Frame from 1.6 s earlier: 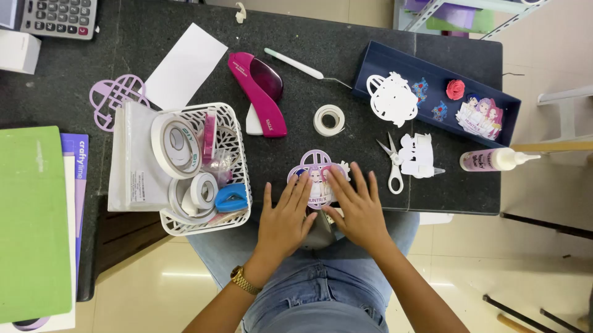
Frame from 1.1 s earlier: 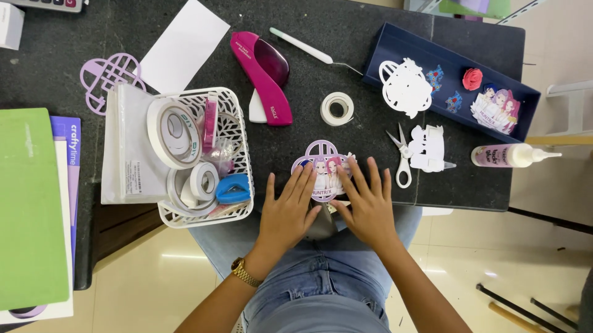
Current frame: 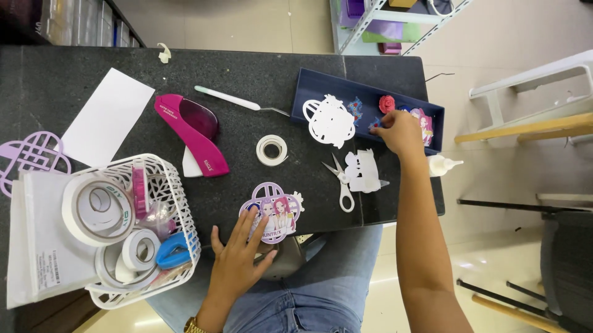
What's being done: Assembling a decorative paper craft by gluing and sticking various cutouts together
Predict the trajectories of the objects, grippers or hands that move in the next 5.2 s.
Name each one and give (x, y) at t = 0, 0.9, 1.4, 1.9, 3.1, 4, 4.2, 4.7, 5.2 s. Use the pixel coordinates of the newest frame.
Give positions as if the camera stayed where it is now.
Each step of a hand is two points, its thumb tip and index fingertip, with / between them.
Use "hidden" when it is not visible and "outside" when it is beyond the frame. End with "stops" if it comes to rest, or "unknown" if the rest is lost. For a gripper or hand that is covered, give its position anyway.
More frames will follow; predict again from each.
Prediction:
small blue cat cutout: (375, 125) (375, 117) (377, 111) (343, 202) (280, 230) (290, 222) stops
left hand: (274, 253)/(268, 218) (268, 250)/(261, 219) (268, 251)/(261, 220) (338, 219)/(335, 200) (281, 229)/(281, 221) (289, 231)/(285, 212) stops
right hand: (371, 130)/(382, 125) (376, 118)/(378, 113) (386, 111)/(385, 110) (356, 205)/(351, 201) (308, 237)/(312, 236) (301, 237)/(303, 239) (297, 239)/(299, 241) stops

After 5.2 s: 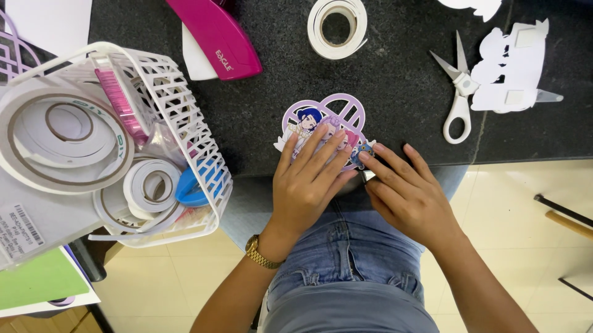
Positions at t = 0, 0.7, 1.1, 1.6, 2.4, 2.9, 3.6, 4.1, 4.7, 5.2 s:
tiny paper fragment: hidden hidden hidden hidden hidden hidden hidden (407, 183) (423, 195) (409, 181)
left hand: (358, 168)/(352, 146) (358, 168)/(358, 155) (358, 167)/(358, 154) (360, 168)/(363, 154) (360, 170)/(358, 150) (377, 171)/(363, 142) (379, 167)/(368, 146) (373, 167)/(365, 150) (373, 171)/(370, 167) (371, 173)/(368, 160)
right hand: (366, 185)/(370, 186) (373, 183)/(376, 186) (377, 183)/(380, 185) (378, 181)/(382, 183) (402, 185)/(405, 185) (412, 187)/(414, 184) (415, 185)/(418, 184) (416, 184)/(420, 183) (427, 198)/(425, 197) (412, 184)/(417, 180)

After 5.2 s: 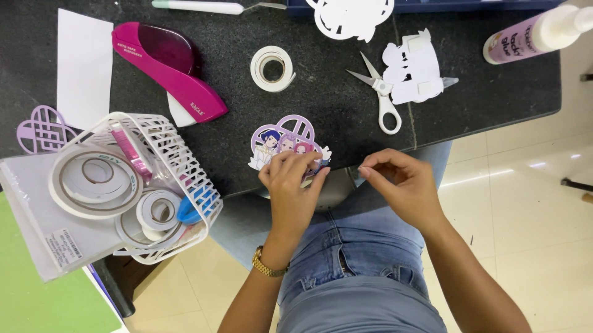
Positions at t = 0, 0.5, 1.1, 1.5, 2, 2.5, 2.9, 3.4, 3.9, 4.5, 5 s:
small blue cat cutout: (317, 164) (317, 160) (309, 164) (301, 174) (301, 174) (301, 174) (301, 174) (309, 164) (331, 221) (332, 324) (325, 329)
tiny paper fragment: (359, 169) hidden hidden hidden (344, 269) (340, 267) hidden hidden hidden (373, 303) (370, 313)
left hand: (329, 169)/(322, 159) (326, 164)/(314, 153) (319, 168)/(311, 160) (344, 237)/(343, 225) (340, 275)/(335, 265) (341, 275)/(330, 265) (339, 259)/(334, 253) (321, 167)/(306, 159) (342, 220)/(343, 210) (349, 324)/(352, 310) (344, 330)/(345, 317)
right hand: (362, 171)/(366, 167) (347, 161)/(344, 157) (337, 164)/(337, 160) (350, 231)/(358, 229) (356, 265)/(348, 263) (349, 264)/(347, 259) (344, 255)/(344, 254) (367, 205)/(366, 203) (365, 218)/(367, 219) (376, 305)/(381, 310) (374, 316)/(375, 318)

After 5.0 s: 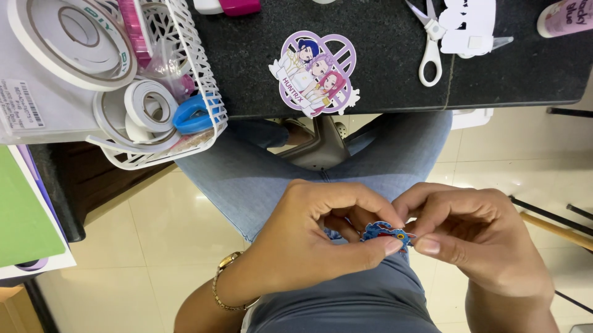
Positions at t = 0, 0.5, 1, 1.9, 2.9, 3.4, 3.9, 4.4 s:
small blue cat cutout: (385, 235) (386, 235) (384, 234) (383, 234) (390, 72) stops
tiny paper fragment: (412, 239) (411, 238) (409, 236) (407, 234) (480, 201) (522, 182) (511, 199) (479, 175)
left hand: (399, 244)/(402, 230) (397, 241)/(400, 228) (396, 242)/(399, 229) (395, 241)/(398, 227) (399, 73)/(396, 56) (537, 191)/(546, 170) (521, 205)/(528, 194) (482, 183)/(486, 171)
right hand: (419, 241)/(416, 245) (420, 237)/(420, 244) (417, 237)/(417, 243) (413, 238)/(413, 243) (499, 129)/(488, 135) (520, 177)/(504, 187) (516, 194)/(490, 194) outside

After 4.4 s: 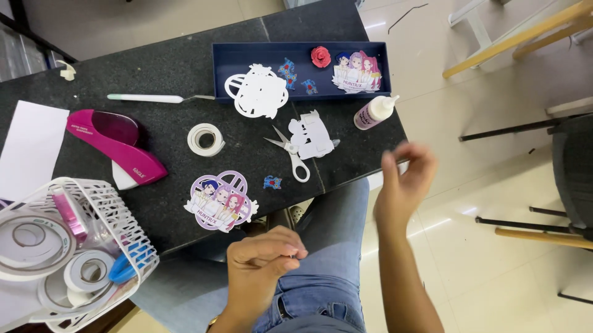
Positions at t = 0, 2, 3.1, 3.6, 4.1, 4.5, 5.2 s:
tacky glue bottle: (374, 112) (446, 252) (399, 270) (386, 258) (392, 129) (383, 129) (383, 129)
tiny paper fragment: (295, 256) outside outside outside (280, 317) (273, 310) outside
left hand: (299, 260)/(297, 252) outside outside outside/(281, 328) (286, 328)/(284, 295) (279, 320)/(277, 303) outside
right hand: (388, 157)/(407, 151) (436, 243)/(461, 260) (404, 258)/(421, 245) (362, 242)/(400, 225) (378, 133)/(397, 120) (359, 248)/(401, 233) outside/(269, 332)

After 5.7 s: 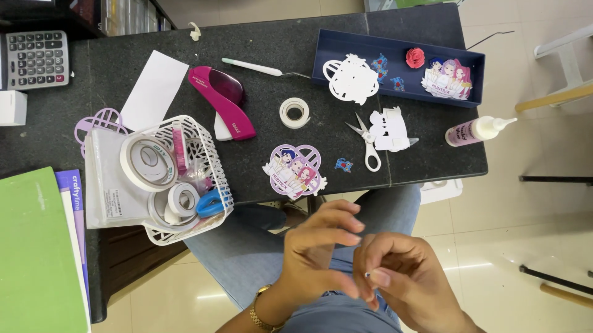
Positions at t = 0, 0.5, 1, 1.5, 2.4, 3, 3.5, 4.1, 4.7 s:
small blue cat cutout: (344, 165) (344, 165) (346, 168) (351, 181) (375, 237) (384, 285) (387, 295) stops
tiny paper fragment: (368, 275) (426, 219) (421, 220) (419, 230) (400, 258) (403, 288) (401, 297) stops
left hand: (353, 292)/(351, 247) (295, 195)/(299, 211) (344, 174)/(346, 162) (349, 191)/(349, 181) (382, 242)/(375, 223) (378, 288)/(361, 268) (380, 300)/(364, 278) stops
right hand: (371, 272)/(370, 274) (431, 223)/(430, 232) (423, 223)/(425, 229) (420, 231)/(425, 241) (405, 258)/(402, 257) (409, 289)/(411, 291) (405, 297)/(412, 303) stops

